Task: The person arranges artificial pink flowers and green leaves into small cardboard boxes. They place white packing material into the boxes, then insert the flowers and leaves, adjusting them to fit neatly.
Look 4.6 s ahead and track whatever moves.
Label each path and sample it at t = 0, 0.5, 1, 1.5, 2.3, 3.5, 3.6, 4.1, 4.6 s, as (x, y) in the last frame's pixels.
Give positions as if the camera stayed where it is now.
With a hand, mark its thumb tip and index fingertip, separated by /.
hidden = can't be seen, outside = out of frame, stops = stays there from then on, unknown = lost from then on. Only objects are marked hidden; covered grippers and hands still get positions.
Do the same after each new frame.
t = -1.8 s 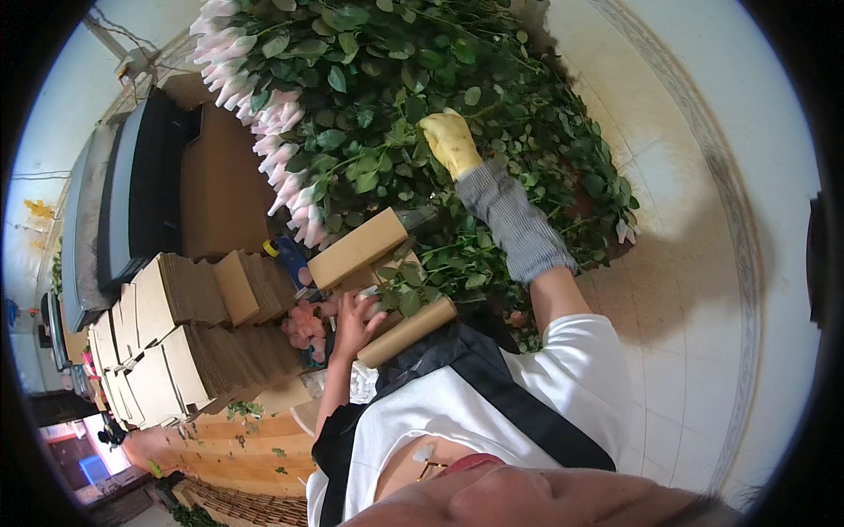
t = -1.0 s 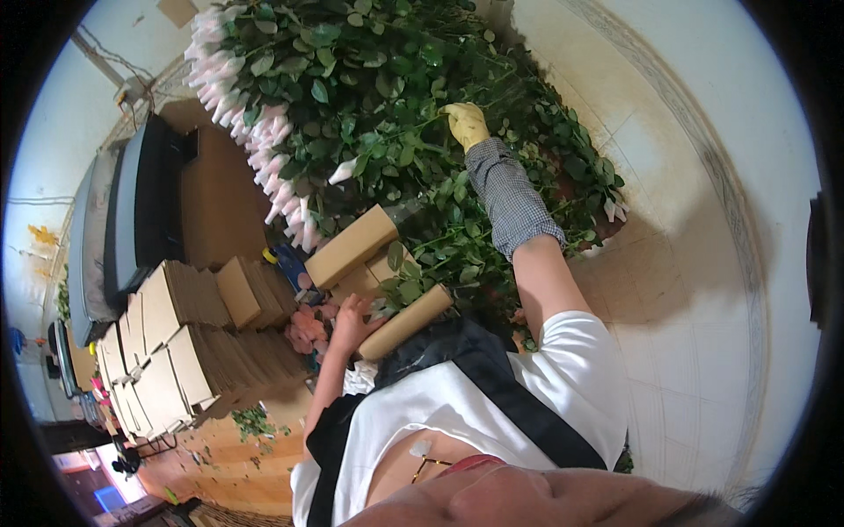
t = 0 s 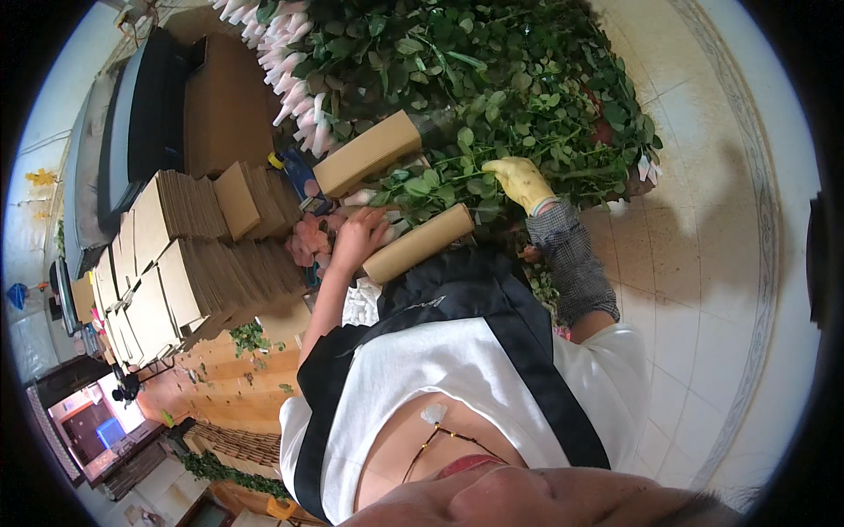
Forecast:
pink rose with leafy stem: hidden hidden hidden hidden hidden outside outside (410, 32) (451, 162)
left hand: (388, 229)/(382, 212) (384, 224)/(378, 210) (386, 226)/(369, 203) (382, 235)/(365, 211) (377, 234)/(360, 212) (381, 233)/(362, 208) (380, 233)/(361, 208) (385, 225)/(365, 201) (390, 221)/(374, 197)
right hand: (496, 172)/(486, 164) (494, 177)/(496, 175) outside outside (432, 105)/(424, 103) outside outside (446, 27)/(421, 20) (462, 162)/(465, 163)

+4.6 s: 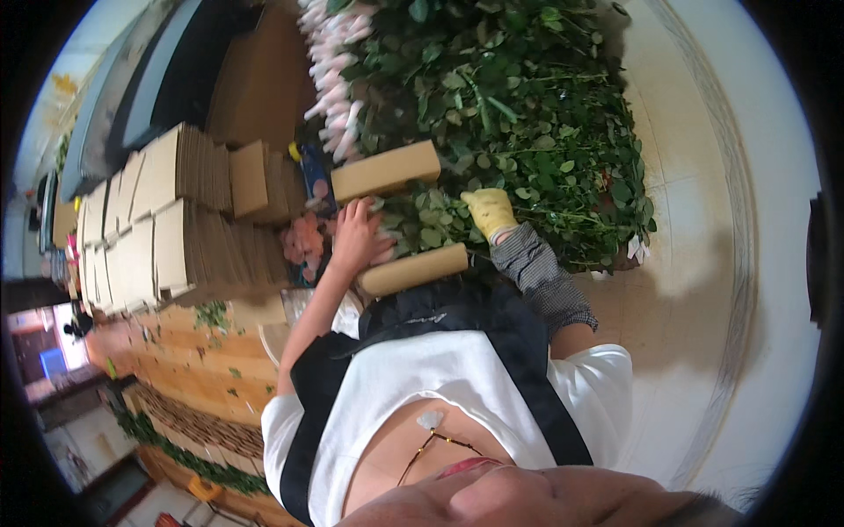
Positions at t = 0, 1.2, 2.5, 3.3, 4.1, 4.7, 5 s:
pink rose with leafy stem: hidden outside (469, 203) (432, 191) stops
white mesh bud sleeve: hidden hidden (397, 255) (394, 255) (338, 264) hidden hidden
white mesh bud sleeve: hidden hidden (393, 238) (393, 238) (393, 238) (343, 258) hidden
white mesh bud sleeve: hidden outside (374, 203) (362, 203) stops
left hand: (388, 241)/(380, 214) (381, 252)/(371, 227) (395, 242)/(385, 220) (378, 250)/(379, 262) (336, 246)/(340, 249) (330, 239)/(330, 240) (380, 216)/(374, 225)
right hand: (469, 203)/(471, 205) outside (487, 213)/(475, 198) (412, 252)/(419, 247) (408, 247)/(409, 238) (408, 234)/(414, 230) (406, 220)/(411, 217)

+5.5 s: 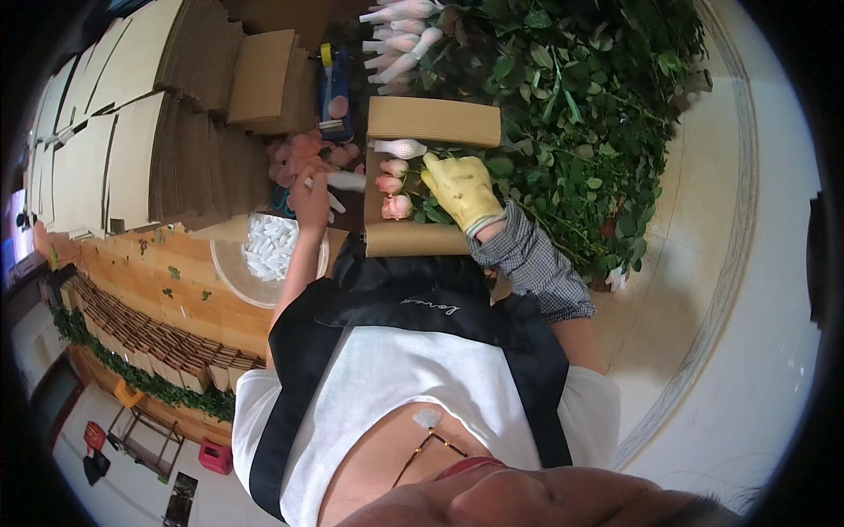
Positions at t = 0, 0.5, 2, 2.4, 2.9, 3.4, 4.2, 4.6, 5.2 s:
pink rose with leafy stem: (485, 163) (467, 169) (468, 165) (470, 190) (489, 198) (484, 197) (478, 189) (474, 196) (482, 187)
left hand: (328, 167)/(330, 169) (374, 157)/(374, 163) (394, 166)/(388, 148) (441, 187)/(432, 164) (460, 203)/(453, 185) (456, 207)/(452, 201) (447, 186)/(447, 168) (437, 213)/(447, 210) (335, 134)/(328, 130)
right hand: (427, 171)/(434, 170) (432, 160)/(437, 160) (431, 158)/(439, 146) (442, 181)/(442, 167) (467, 195)/(466, 177) (468, 195)/(465, 177) (461, 187)/(465, 167) (461, 189)/(462, 170) (462, 190)/(464, 174)

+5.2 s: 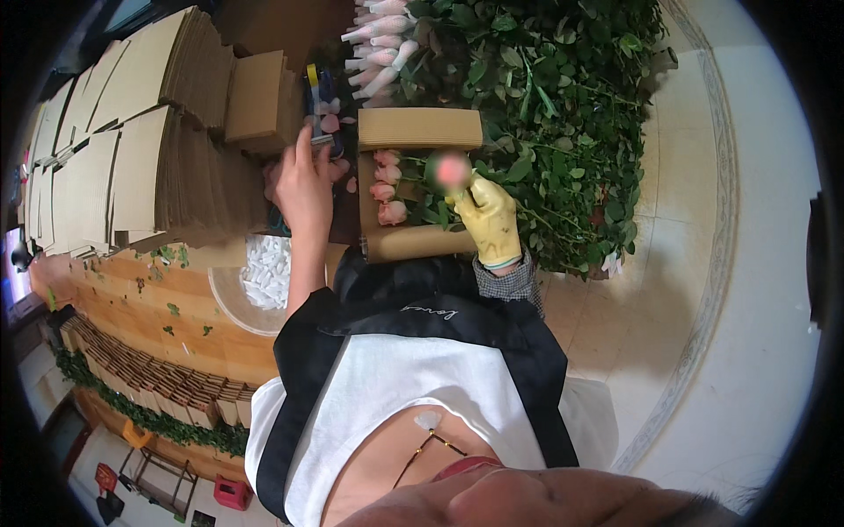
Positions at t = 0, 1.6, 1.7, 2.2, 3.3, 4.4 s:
pink rose with leafy stem: (471, 187) (469, 167) stops
left hand: (328, 148)/(321, 145) (424, 240)/(402, 233) (424, 242)/(402, 234) (421, 231)/(405, 226) (377, 179)/(366, 167) (380, 218)/(370, 201)
right hand: (452, 190)/(453, 175) (409, 209)/(406, 198) (411, 210)/(409, 200) (417, 197)/(417, 190) (407, 184)/(411, 168) (391, 190)/(401, 188)

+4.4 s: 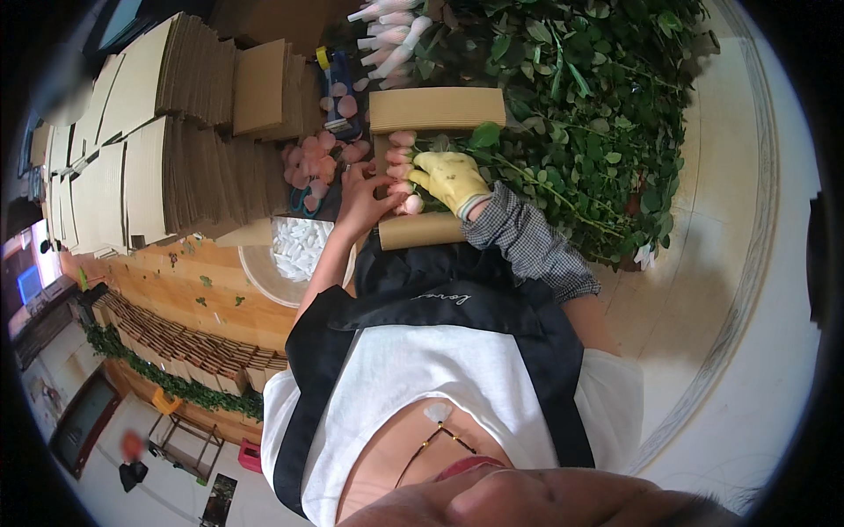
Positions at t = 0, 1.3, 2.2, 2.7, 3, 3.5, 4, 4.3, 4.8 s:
left hand: (401, 199)/(392, 182) (423, 196)/(410, 196) (447, 189)/(432, 179) (392, 184)/(388, 173) (399, 202)/(399, 181) (400, 202)/(402, 181) (399, 171)/(405, 176) (404, 171)/(406, 181) (346, 134)/(356, 129)
right hand: (410, 172)/(421, 170) (426, 206)/(428, 196) (431, 153)/(422, 134) (426, 157)/(417, 131) (423, 160)/(415, 135) (413, 154)/(407, 136) (415, 160)/(409, 131) (469, 251)/(459, 235) (432, 175)/(419, 131)

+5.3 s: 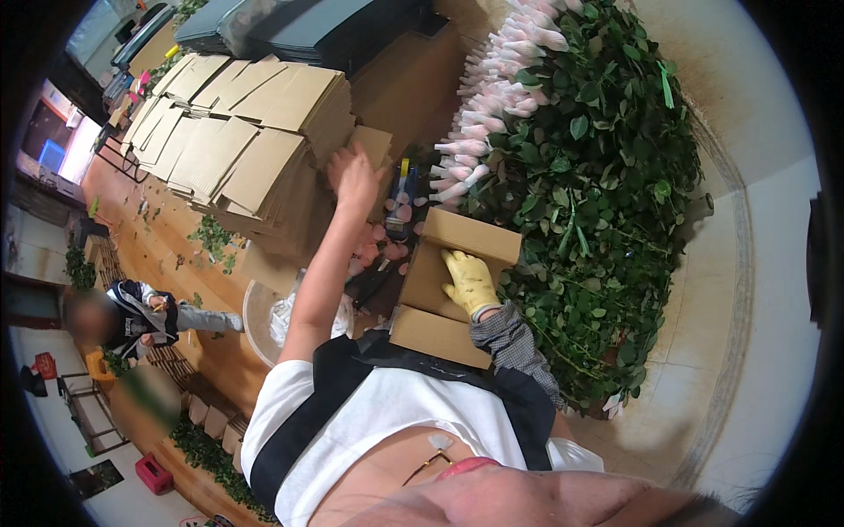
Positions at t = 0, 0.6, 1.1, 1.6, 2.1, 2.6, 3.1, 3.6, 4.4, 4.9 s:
brown corrugated cardboard wrapper: (455, 286) (443, 285) (446, 281) (447, 263) (436, 264) (447, 265) (454, 267) (449, 263) (449, 264) (446, 282)
small cardboard divider: (368, 149) (424, 276) (428, 288) (423, 268) (416, 268) (423, 266) (431, 267) (424, 263) (427, 270) (430, 270)
pink rose with leafy stem: hidden hidden hidden hidden (613, 96) (616, 107) (678, 212) hidden hidden hidden
pair of pink roses with leafy stems: hidden hidden hidden hidden hidden hidden hidden hidden (588, 133) (572, 261)
left hand: (383, 171)/(353, 149) (425, 270)/(419, 272) (433, 288)/(418, 269) (411, 305)/(411, 297) (399, 311)/(402, 293) (414, 314)/(410, 298) (420, 316)/(413, 298) (411, 315)/(405, 296) (418, 321)/(415, 300) (432, 331)/(415, 301)
right hand: (447, 285)/(445, 251) (439, 286)/(439, 274) (437, 297)/(439, 271) (474, 271)/(471, 242) (612, 98)/(614, 99) (621, 127)/(625, 107) (679, 243)/(683, 230) (524, 268)/(526, 257) (596, 138)/(595, 142) (594, 287)/(590, 269)

